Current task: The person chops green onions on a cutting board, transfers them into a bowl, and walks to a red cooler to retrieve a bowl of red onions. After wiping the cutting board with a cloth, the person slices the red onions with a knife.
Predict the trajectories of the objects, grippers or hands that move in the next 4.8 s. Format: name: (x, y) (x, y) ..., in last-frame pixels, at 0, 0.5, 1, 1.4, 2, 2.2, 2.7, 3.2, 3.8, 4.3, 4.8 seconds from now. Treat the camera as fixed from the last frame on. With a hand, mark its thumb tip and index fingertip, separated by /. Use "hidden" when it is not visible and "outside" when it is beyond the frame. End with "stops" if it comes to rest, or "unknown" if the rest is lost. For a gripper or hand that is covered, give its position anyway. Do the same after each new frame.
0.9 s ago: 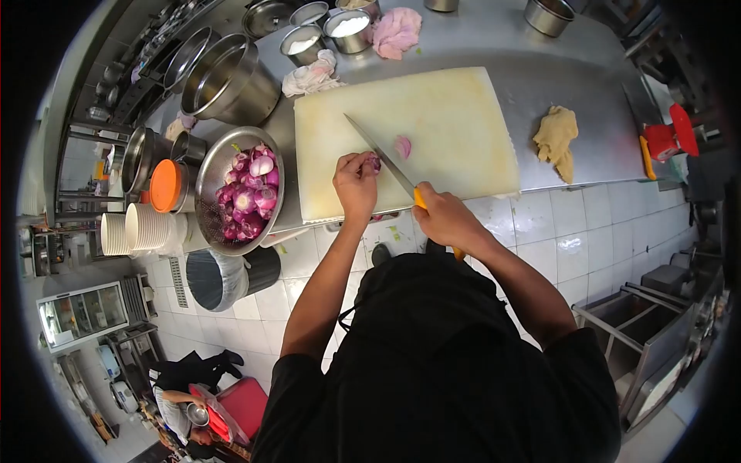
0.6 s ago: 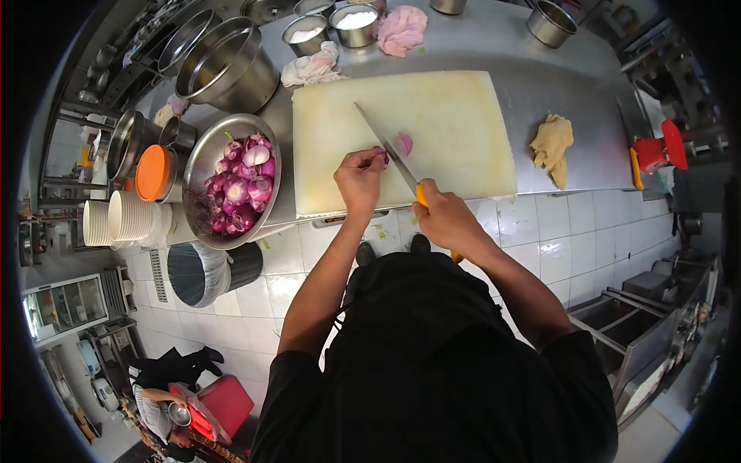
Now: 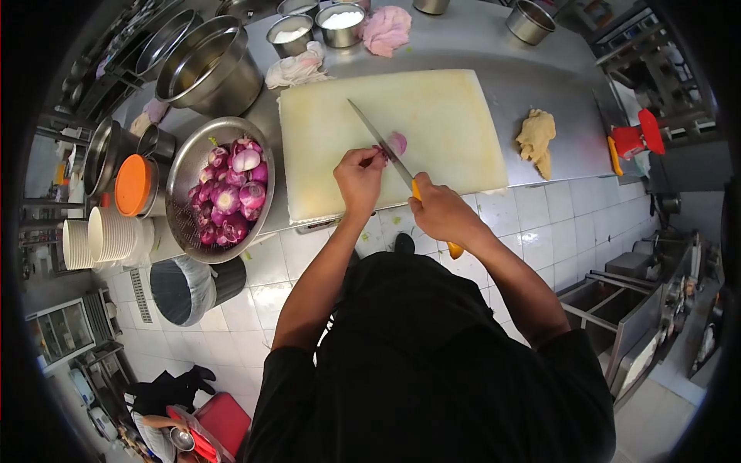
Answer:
yellow-handled knife: (404, 174) (401, 172) (394, 158) (391, 155) (395, 164) (388, 162) (393, 165) (383, 153) (365, 170) (405, 159) (405, 160)
red onion piece: (380, 155) (377, 155) (381, 157) (381, 156) (381, 156) (381, 156) (382, 157) (385, 153) (396, 145) stops
red onion piece: (245, 161) (245, 161) (245, 161) (245, 161) (245, 161) (245, 161) (245, 161) (245, 161) (245, 161) (245, 158) (342, 144)
left hand: (377, 154)/(376, 151) (376, 154)/(375, 150) (374, 153)/(377, 151) (375, 153)/(376, 150) (375, 153)/(376, 150) (374, 153)/(376, 150) (374, 155)/(377, 150) (375, 154)/(376, 150) (294, 184)/(287, 167) (245, 166)/(233, 155) (335, 154)/(341, 144)
right hand: (415, 200)/(424, 193) (411, 198)/(422, 191) (402, 181)/(410, 172) (399, 177)/(405, 168) (401, 186)/(410, 180) (393, 181)/(401, 173) (400, 188)/(408, 183) (387, 176)/(396, 165) (376, 195)/(382, 181) (410, 183)/(417, 169) (411, 185)/(419, 170)

